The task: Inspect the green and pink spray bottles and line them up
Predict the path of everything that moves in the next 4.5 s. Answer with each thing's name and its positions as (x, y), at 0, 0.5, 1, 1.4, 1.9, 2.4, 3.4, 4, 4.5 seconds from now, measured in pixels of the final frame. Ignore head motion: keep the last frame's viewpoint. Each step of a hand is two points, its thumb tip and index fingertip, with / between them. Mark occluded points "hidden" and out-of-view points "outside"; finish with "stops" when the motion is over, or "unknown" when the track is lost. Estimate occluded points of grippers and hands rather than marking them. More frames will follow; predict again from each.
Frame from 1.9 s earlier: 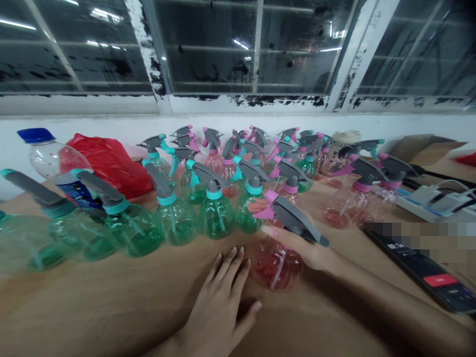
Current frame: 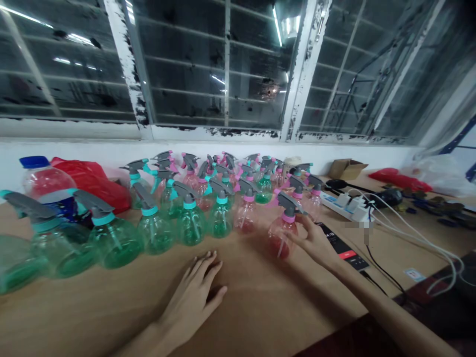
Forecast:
pink spray bottle with grey trigger head: (283, 230) (275, 213) (269, 207) stops
pink spray bottle with grey trigger head: (295, 195) (295, 195) (295, 195) (295, 195) (295, 195) (293, 202) (285, 260) (258, 272) (261, 258)
left hand: (223, 286)/(222, 265) (221, 285)/(226, 271) (220, 281)/(226, 271) (220, 278)/(226, 269) (239, 273)/(248, 268) (250, 270)/(261, 265) (284, 299)/(273, 246) (268, 320)/(257, 258) (230, 314)/(230, 258)
right hand: (284, 232)/(287, 218) (275, 214)/(279, 201) (271, 208)/(275, 195) (273, 209)/(280, 194) (304, 197)/(307, 197) (294, 194)/(296, 195) (287, 253)/(291, 243) (249, 256)/(241, 237) (260, 244)/(260, 251)

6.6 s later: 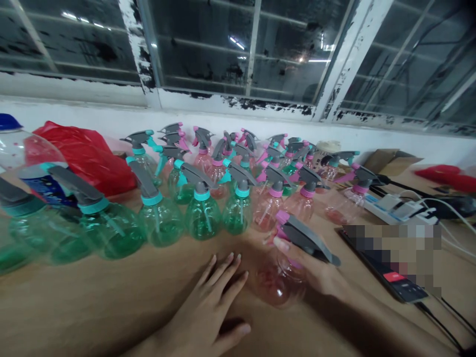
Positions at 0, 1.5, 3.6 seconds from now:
pink spray bottle with grey trigger head: (283, 267) hidden (267, 244)

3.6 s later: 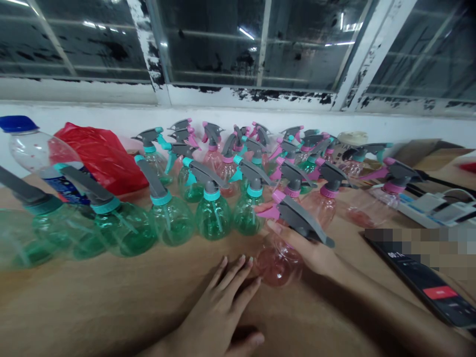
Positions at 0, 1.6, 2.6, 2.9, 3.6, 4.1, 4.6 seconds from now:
pink spray bottle with grey trigger head: (282, 249) hidden (365, 224) (358, 210) (350, 203) stops
pink spray bottle with grey trigger head: (379, 199) (379, 199) (379, 199) (379, 199) (379, 199) (378, 192) (379, 252)
left hand: (257, 338)/(265, 282) (256, 337)/(262, 284) (285, 326)/(303, 301) (295, 310)/(312, 288) (300, 294)/(307, 274) (299, 300)/(312, 281) (287, 322)/(300, 289)

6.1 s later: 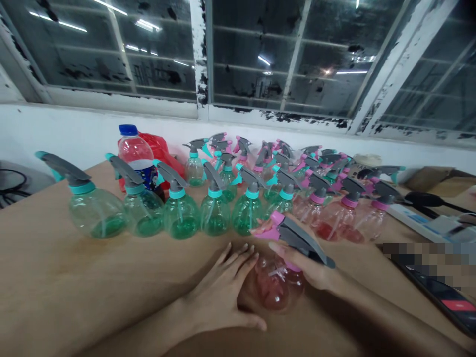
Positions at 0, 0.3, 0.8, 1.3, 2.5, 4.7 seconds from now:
pink spray bottle with grey trigger head: (281, 272) (278, 265) (282, 256) (281, 256) (284, 255) hidden
left hand: (267, 330)/(259, 259) (267, 324)/(256, 256) (261, 306)/(253, 256) stops
right hand: (272, 248)/(261, 234) (271, 241)/(268, 243) (270, 241)/(263, 222) (270, 243)/(264, 228) (271, 241)/(266, 226) unknown

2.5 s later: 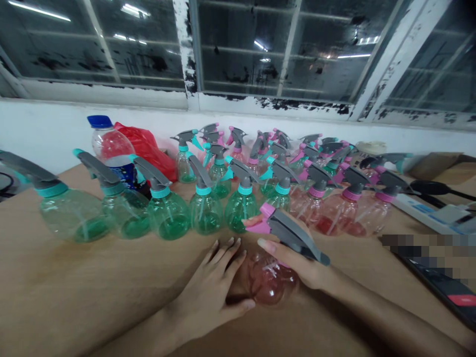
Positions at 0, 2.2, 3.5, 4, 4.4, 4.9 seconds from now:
pink spray bottle with grey trigger head: (274, 266) hidden (276, 262) (281, 271) (302, 279) outside
left hand: (254, 306)/(247, 256) (254, 307)/(248, 256) (251, 305)/(246, 254) (250, 303)/(246, 255) (250, 296)/(246, 253) (303, 298)/(308, 268)

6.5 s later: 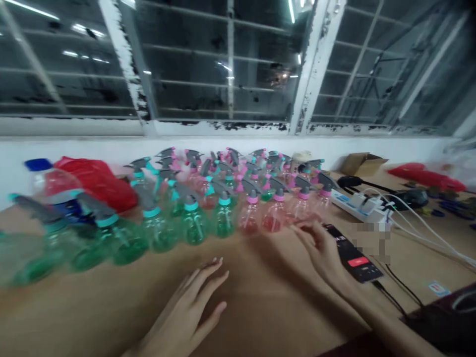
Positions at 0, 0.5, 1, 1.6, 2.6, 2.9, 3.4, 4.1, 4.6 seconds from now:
green spray bottle with grey trigger head: (19, 256) (19, 256) (5, 269) (84, 329) (179, 277) (180, 275) stops
left hand: (221, 302)/(228, 275) outside (10, 268)/(7, 258) (107, 355)/(97, 305) (189, 322)/(191, 266) (188, 328)/(192, 267) (188, 321)/(191, 267) stops
right hand: (295, 230)/(294, 229) (73, 336)/(86, 349) outside (89, 337)/(100, 277) (175, 257)/(169, 248) (175, 253)/(177, 258) (177, 257)/(169, 245) (177, 256)/(169, 244) (176, 254)/(173, 253)

